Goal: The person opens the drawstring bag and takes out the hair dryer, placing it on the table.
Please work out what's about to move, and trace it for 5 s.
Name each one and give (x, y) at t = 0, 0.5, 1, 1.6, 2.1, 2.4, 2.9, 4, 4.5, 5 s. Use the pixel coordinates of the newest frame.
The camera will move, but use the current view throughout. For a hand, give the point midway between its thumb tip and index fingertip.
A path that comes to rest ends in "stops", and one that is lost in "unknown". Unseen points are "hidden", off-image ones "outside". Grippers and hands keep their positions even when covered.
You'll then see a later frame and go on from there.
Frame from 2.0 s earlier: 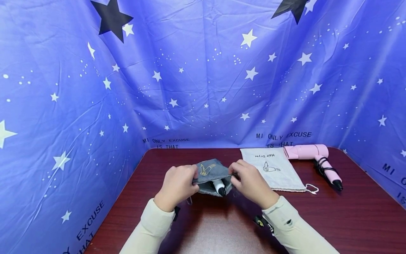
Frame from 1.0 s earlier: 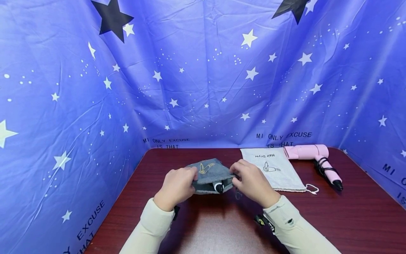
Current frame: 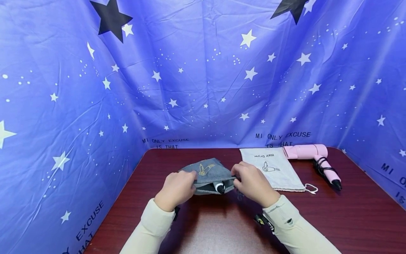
gray drawstring bag: (208, 175) (207, 176) (207, 177) (207, 178) (206, 178) (205, 180) (205, 183) (206, 185) (206, 190) (206, 190)
white hair dryer: (218, 186) (218, 188) (219, 187) (220, 188) (219, 190) (218, 193) (219, 197) (220, 197) (226, 197) (227, 197)
left hand: (197, 186) (197, 186) (199, 187) (196, 193) (195, 197) (196, 200) (198, 205) (195, 175) (190, 178) (186, 179)
right hand: (241, 179) (241, 181) (240, 180) (242, 180) (241, 181) (239, 185) (238, 192) (228, 205) (234, 204) (235, 198)

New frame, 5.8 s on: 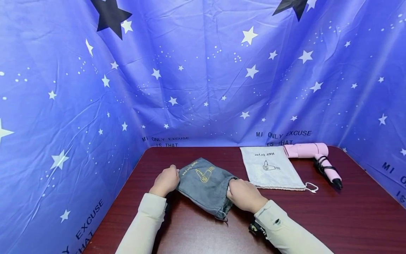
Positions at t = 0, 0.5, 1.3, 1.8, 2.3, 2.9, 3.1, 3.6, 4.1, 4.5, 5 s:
gray drawstring bag: (205, 186) (202, 183) (196, 184) (194, 185) (191, 181) (187, 179) (187, 179) (186, 178) (184, 178) (185, 178) (189, 179)
white hair dryer: (229, 188) (229, 187) (225, 185) (224, 185) (222, 183) (216, 179) stops
left hand: (182, 173) (175, 168) (172, 170) (177, 169) (171, 165) (166, 164) (166, 163) (167, 164) (165, 164) (166, 163) (175, 176)

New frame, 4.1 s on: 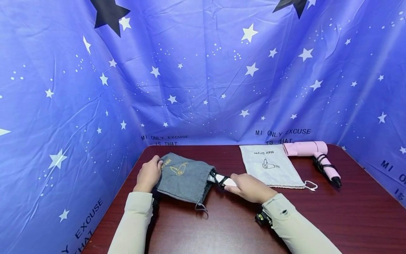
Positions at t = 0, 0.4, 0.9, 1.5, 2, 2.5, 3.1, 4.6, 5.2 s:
gray drawstring bag: (184, 177) (184, 176) (189, 178) (192, 173) (191, 171) stops
left hand: (165, 163) (165, 162) (175, 174) (184, 187) (186, 183) (183, 181) (179, 178) stops

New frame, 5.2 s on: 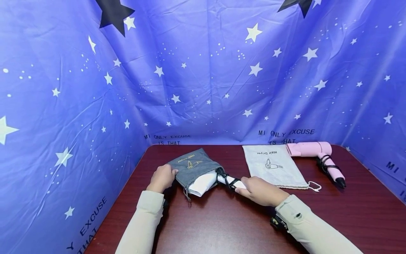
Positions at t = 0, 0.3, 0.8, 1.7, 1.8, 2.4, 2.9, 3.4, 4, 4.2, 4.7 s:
white hair dryer: (216, 177) (214, 180) (212, 180) (212, 184) (212, 184) (214, 187) (214, 190) (213, 194) (214, 195) (216, 197) (220, 194)
right hand: (245, 190) (245, 193) (243, 193) (245, 197) (245, 197) (247, 199) (249, 203) (247, 206) (249, 209) (251, 210) (255, 209)

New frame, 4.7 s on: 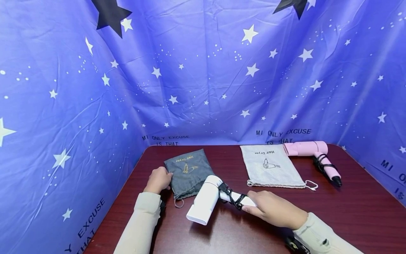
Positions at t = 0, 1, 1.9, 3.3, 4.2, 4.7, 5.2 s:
white hair dryer: (218, 194) (219, 174) (226, 158) (231, 155) (232, 154) stops
left hand: (175, 179) (181, 187) (179, 185) stops
right hand: (252, 208) (248, 192) (249, 180) (246, 173) (246, 171) (245, 170) (245, 167)

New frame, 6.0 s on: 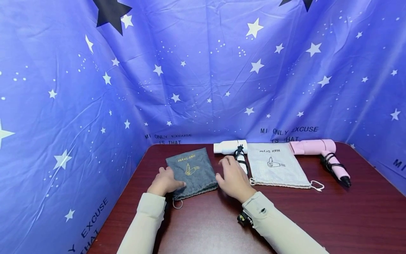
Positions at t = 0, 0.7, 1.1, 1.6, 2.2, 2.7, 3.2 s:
left hand: (181, 177) (192, 188) (191, 190) (191, 187) stops
right hand: (225, 170) (214, 186) (213, 188) (213, 187) (212, 186) (209, 185) unknown

